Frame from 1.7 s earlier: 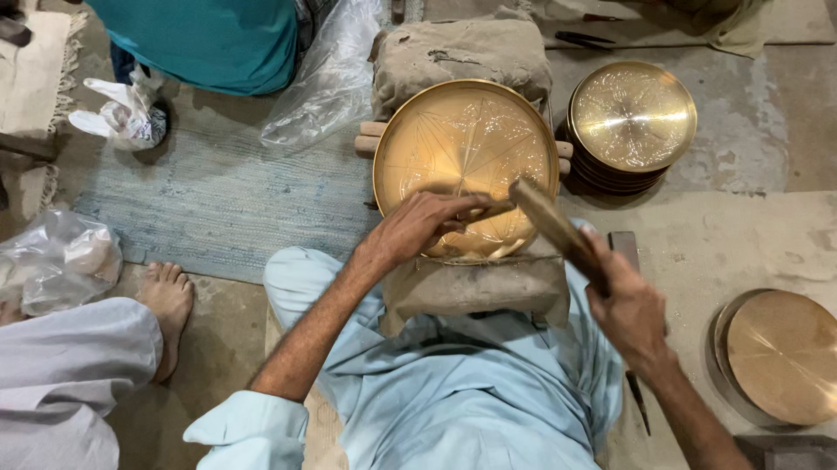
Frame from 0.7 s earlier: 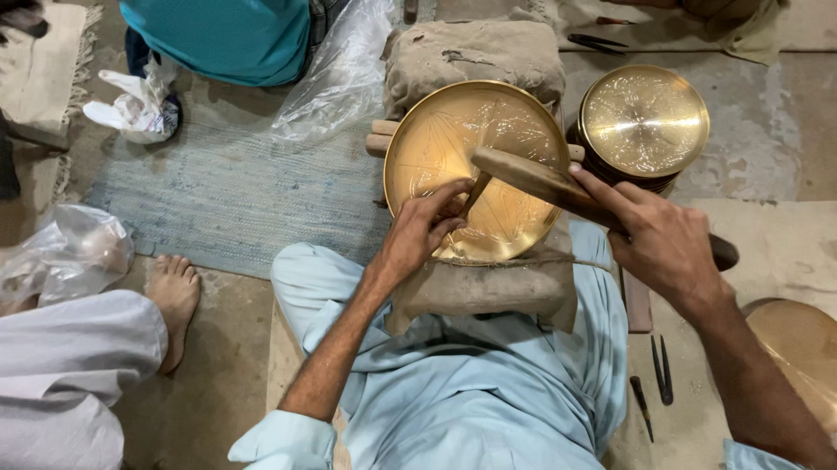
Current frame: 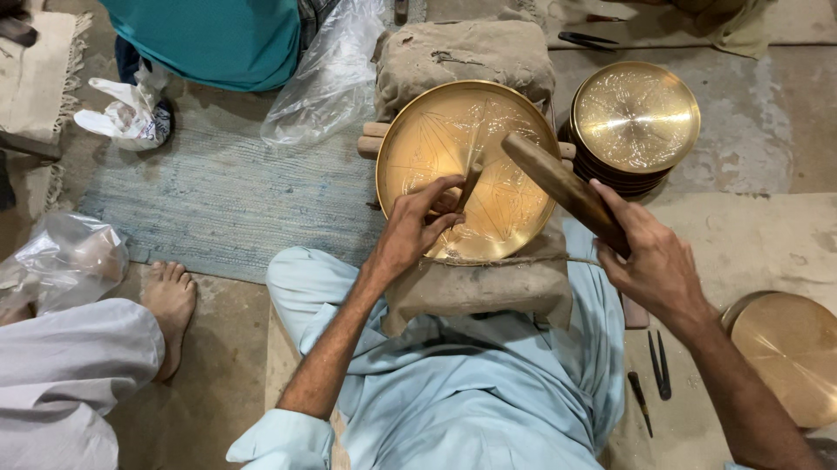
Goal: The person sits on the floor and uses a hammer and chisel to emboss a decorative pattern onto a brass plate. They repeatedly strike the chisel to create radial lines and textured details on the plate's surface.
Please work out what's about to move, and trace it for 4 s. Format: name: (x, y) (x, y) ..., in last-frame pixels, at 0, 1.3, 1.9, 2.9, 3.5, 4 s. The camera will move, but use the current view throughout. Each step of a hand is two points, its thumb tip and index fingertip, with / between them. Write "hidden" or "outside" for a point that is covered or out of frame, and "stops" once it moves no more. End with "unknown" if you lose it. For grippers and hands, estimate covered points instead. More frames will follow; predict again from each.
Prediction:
small metal chisel: (468, 187) (472, 189) (480, 195) (494, 239) (439, 181) (445, 178)
long wooden mallet stick: (578, 198) (611, 200) (611, 212) (567, 287) (701, 238) (578, 139)
left hand: (463, 219)/(466, 178) (462, 218)/(470, 177) (464, 226)/(477, 183) (463, 242)/(494, 228) (454, 213)/(430, 169) (452, 208)/(437, 167)
right hand: (600, 245)/(598, 181) (597, 226)/(609, 158) (597, 239)/(613, 169) (576, 329)/(592, 287) (619, 268)/(667, 222) (585, 192)/(598, 132)

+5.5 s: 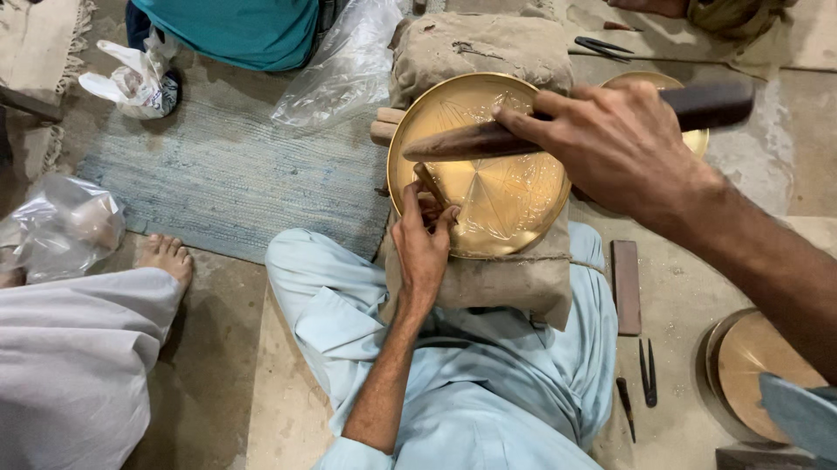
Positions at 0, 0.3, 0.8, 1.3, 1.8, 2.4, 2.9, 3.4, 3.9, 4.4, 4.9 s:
small metal chisel: (432, 187) (426, 190) (436, 186) (459, 184) (491, 193) (485, 195) (470, 181) (471, 182) (469, 179) (464, 179) (462, 180)
long wooden mallet stick: (575, 127) (565, 117) (577, 126) (607, 155) (603, 189) (607, 198) (611, 189) (612, 168) (613, 164) (604, 158) (605, 151)
left hand: (454, 207)/(427, 183) (454, 208)/(424, 186) (460, 209)/(435, 182) (464, 213)/(455, 178) (476, 221)/(488, 180) (473, 223)/(478, 179) (470, 214)/(467, 174) (467, 210)/(467, 171) (468, 212)/(466, 174) (464, 210)/(459, 170) (458, 212)/(455, 172)
right hand: (557, 138)/(508, 107) (529, 133)/(484, 101) (550, 133)/(503, 102) (585, 184)/(558, 129) (604, 208)/(603, 153) (624, 219)/(588, 169) (622, 215)/(596, 164) (619, 195)/(594, 143) (621, 192)/(587, 146) (608, 182)/(579, 132) (590, 179)/(552, 141)

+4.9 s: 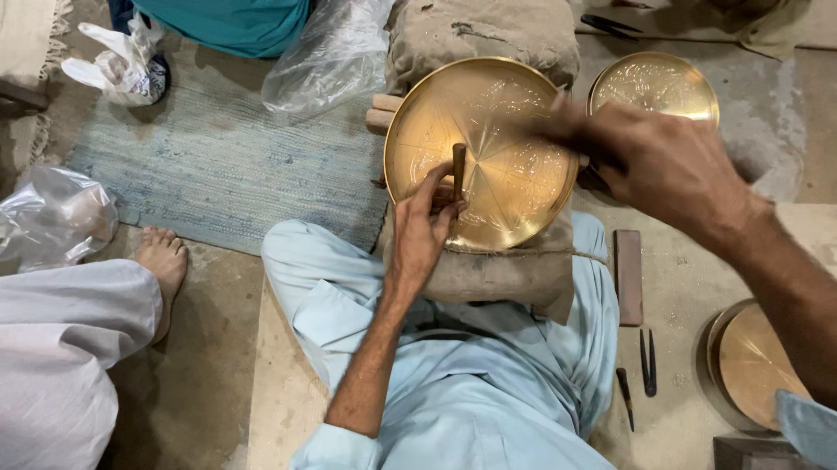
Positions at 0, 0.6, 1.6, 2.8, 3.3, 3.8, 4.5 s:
small metal chisel: (459, 171) (426, 195) (452, 177) (453, 180) (443, 184) (458, 182) (474, 189)
long wooden mallet stick: (608, 141) (580, 134) (570, 130) (608, 155) (608, 149) (619, 175) (609, 160)
left hand: (455, 204)/(452, 163) (452, 210)/(427, 191) (461, 207)/(449, 170) (454, 209)/(447, 169) (455, 211)/(437, 175) (461, 217)/(452, 177) (475, 223)/(471, 176)
right hand: (592, 170)/(553, 131) (567, 141)/(510, 115) (595, 178)/(582, 103) (600, 190)/(579, 141) (589, 162)/(536, 129) (593, 191)/(573, 148) (625, 214)/(633, 143)

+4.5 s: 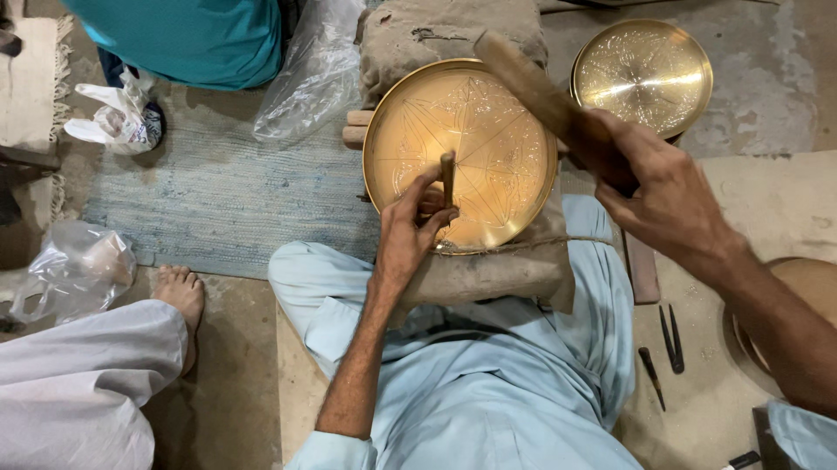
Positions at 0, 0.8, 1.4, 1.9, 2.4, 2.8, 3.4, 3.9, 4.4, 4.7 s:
engraved brass plate: (460, 155) (460, 155) (460, 155) (464, 155) (461, 155) (461, 158) (464, 161) (455, 165) (416, 152) (416, 152)
small metal chisel: (449, 179) (485, 204) (477, 188) (365, 190) (364, 200) (428, 181) (363, 206) (343, 186) (414, 180) (429, 169)
long wooden mallet stick: (575, 128) (596, 226) (613, 201) (661, 205) (630, 210) (612, 206) (573, 122) (564, 157) (587, 142) (563, 117)
left hand: (455, 213)/(443, 166) (456, 227)/(483, 187) (464, 221)/(476, 178) (395, 213)/(362, 184) (394, 228)/(362, 200) (449, 214)/(420, 172) (393, 229)/(356, 204) (376, 206)/(337, 183) (435, 204)/(404, 164) (443, 199)/(422, 160)
right hand: (602, 181)/(595, 107) (606, 252)/(591, 199) (604, 231)/(621, 167) (616, 246)/(635, 220) (592, 246)/(601, 241) (590, 249)/(601, 213) (548, 159)/(567, 129) (545, 193)/(571, 158) (519, 226)/(524, 209) (563, 186)/(576, 118)

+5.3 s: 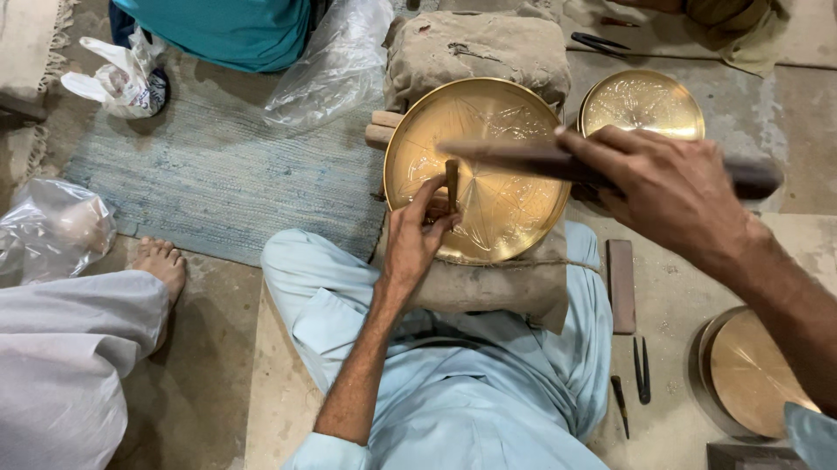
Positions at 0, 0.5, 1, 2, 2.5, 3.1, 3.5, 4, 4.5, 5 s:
small metal chisel: (452, 185) (435, 193) (422, 198) (418, 217) (419, 213) (424, 214) (423, 216) (425, 215) (438, 208) (457, 191)
long wooden mallet stick: (608, 166) (595, 149) (568, 134) (530, 138) (532, 134) (529, 145) (534, 141) (537, 134) (574, 144) (595, 205)
left hand: (453, 216)/(446, 174) (448, 219)/(428, 182) (449, 218)/(420, 192) (449, 225)/(410, 207) (453, 228)/(415, 213) (458, 231)/(418, 208) (459, 232)/(416, 207) (463, 233)/(419, 211) (458, 225)/(432, 203) (463, 222)/(456, 172)
right hand: (597, 189)/(569, 136) (587, 163)/(533, 123) (544, 142)/(495, 116) (500, 158)/(445, 137) (493, 155)/(447, 128) (516, 151)/(468, 121) (511, 151)/(465, 126) (502, 159)/(463, 129) (544, 146)/(504, 124) (603, 239)/(618, 194)

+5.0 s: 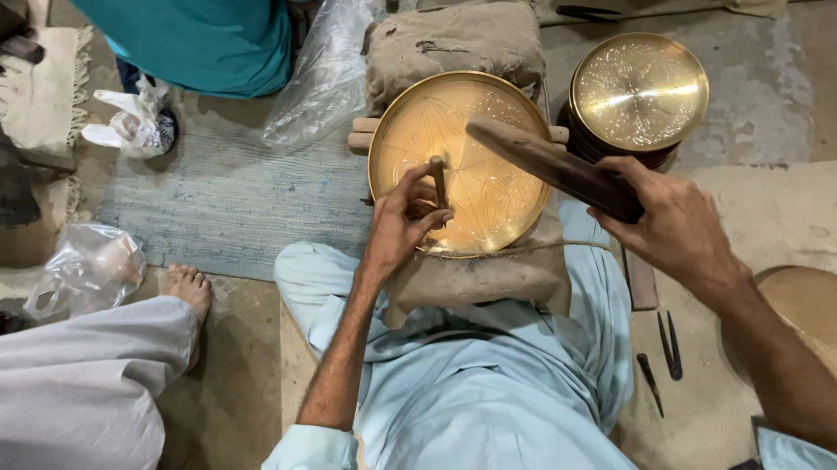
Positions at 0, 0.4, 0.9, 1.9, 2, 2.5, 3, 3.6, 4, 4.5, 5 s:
small metal chisel: (439, 184) (452, 183) (456, 178) (477, 207) (477, 207) (478, 215) (482, 225) (483, 228) (422, 181) (366, 205) (356, 183)
long wooden mallet stick: (582, 179) (585, 202) (580, 181) (583, 243) (568, 247) (569, 264) (577, 284) (546, 294) (562, 295) (577, 145) (565, 171)
left hand: (450, 214)/(436, 165) (451, 215)/(447, 170) (449, 212)/(452, 169) (453, 231)/(476, 192) (451, 231)/(477, 193) (450, 228)/(480, 201) (449, 227)/(480, 212) (447, 224)/(480, 215) (422, 209)/(429, 170) (387, 232)/(362, 205) (381, 207)/(350, 180)
right hand: (595, 213)/(605, 164) (593, 235)/(582, 179) (594, 208)/(571, 147) (577, 284)/(593, 215) (579, 288)/(585, 228) (569, 307)/(589, 243) (556, 316)/(593, 265) (533, 343)/(554, 291) (544, 335)/(568, 289) (544, 178)/(564, 147) (536, 201)/(561, 170)

